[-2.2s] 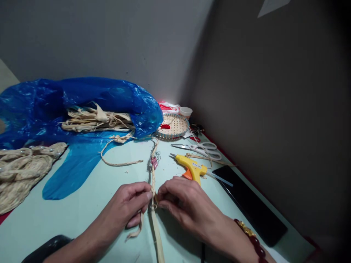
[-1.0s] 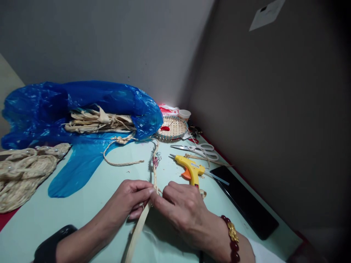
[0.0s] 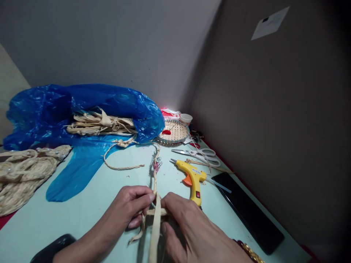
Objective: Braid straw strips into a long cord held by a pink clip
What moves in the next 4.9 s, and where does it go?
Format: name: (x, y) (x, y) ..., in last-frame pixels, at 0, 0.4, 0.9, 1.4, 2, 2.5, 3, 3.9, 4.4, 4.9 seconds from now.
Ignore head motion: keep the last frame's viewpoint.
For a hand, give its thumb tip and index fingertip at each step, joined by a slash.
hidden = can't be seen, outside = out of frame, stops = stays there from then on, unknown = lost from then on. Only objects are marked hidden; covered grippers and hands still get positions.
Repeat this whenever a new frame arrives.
left hand: (158, 194)/(153, 209) (158, 197)/(156, 207) (160, 194)/(153, 210) (156, 190)/(148, 208) (160, 196)/(150, 208) (158, 198)/(153, 208) (160, 194)/(153, 206) (158, 196)/(149, 211) (156, 202)/(154, 212) (153, 203)/(154, 206)
right hand: (167, 222)/(162, 222) (166, 202)/(162, 205) (166, 206)/(171, 214) (165, 211)/(169, 217) (160, 214)/(162, 212) (152, 221)/(149, 221) (155, 215)/(148, 220) (163, 209)/(159, 212) (157, 197)/(164, 213) (163, 199)/(171, 212)

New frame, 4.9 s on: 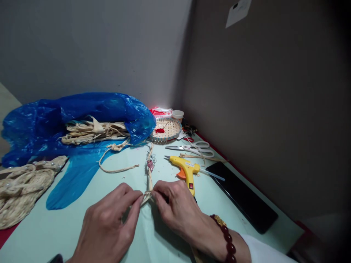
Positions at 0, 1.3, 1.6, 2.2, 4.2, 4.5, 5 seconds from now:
left hand: (144, 199)/(146, 202) (158, 192)/(156, 203) (154, 193)/(149, 204) (153, 196)/(146, 210) (161, 229)/(160, 241) (147, 190)/(146, 202) (155, 196)/(152, 207)
right hand: (156, 194)/(164, 205) (156, 192)/(158, 211) (160, 199)/(161, 212) (160, 215)/(152, 214) (150, 197)/(151, 206) (151, 195)/(152, 204) (155, 199)/(153, 211)

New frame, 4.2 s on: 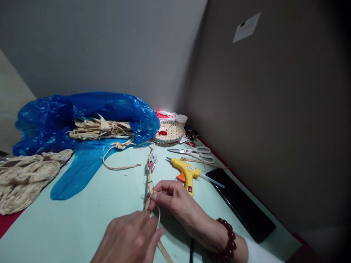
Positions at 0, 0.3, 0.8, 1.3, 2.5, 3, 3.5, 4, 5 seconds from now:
left hand: (160, 227)/(158, 239) (149, 188)/(147, 200) (155, 195)/(152, 205) (156, 195)/(149, 208) (154, 192)/(147, 206) unknown
right hand: (151, 195)/(152, 204) (153, 193)/(153, 202) (156, 197)/(153, 210) (160, 201)/(163, 213) (156, 210)/(160, 223) (168, 197)/(176, 204) (163, 204)/(169, 214) (152, 231)/(151, 236) (149, 201)/(151, 205)

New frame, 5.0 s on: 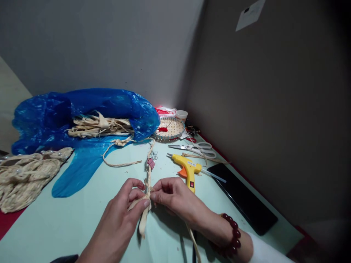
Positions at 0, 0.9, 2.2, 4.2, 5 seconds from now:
left hand: (151, 195)/(146, 192) (145, 221)/(154, 209) (155, 199)/(147, 215) (158, 224)/(159, 222) (159, 195)/(156, 203)
right hand: (151, 197)/(152, 201) (150, 198)/(153, 203) (156, 215)/(154, 220) (152, 204)/(147, 207) (157, 201)/(153, 210)

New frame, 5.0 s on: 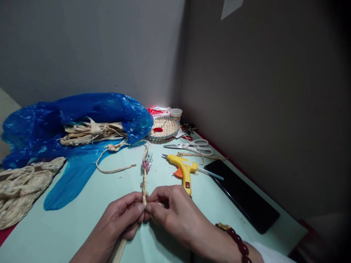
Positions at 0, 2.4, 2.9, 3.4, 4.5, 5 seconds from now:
loose straw strip: hidden (204, 121) (187, 153) (177, 164) (192, 222) (210, 209)
right hand: (150, 207)/(147, 217) (202, 131)/(197, 132) (189, 149)/(186, 154) (181, 154)/(174, 161) (185, 193)/(185, 201) (171, 172)/(162, 188)

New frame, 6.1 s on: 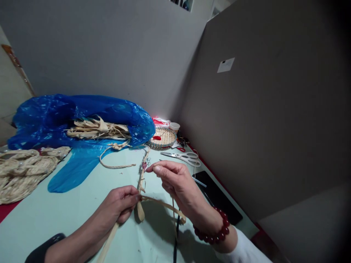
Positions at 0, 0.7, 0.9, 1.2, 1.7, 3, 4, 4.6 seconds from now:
loose straw strip: (173, 200) (173, 207) (167, 203) (148, 186) (146, 190) (170, 186) (161, 195) (150, 194)
right hand: (154, 166)/(147, 172) (147, 181)/(146, 185) (143, 185)/(145, 193) (147, 191)/(138, 193) (145, 188)/(143, 196) (173, 148)/(178, 147) (165, 195)/(157, 200) (153, 198)/(152, 207)

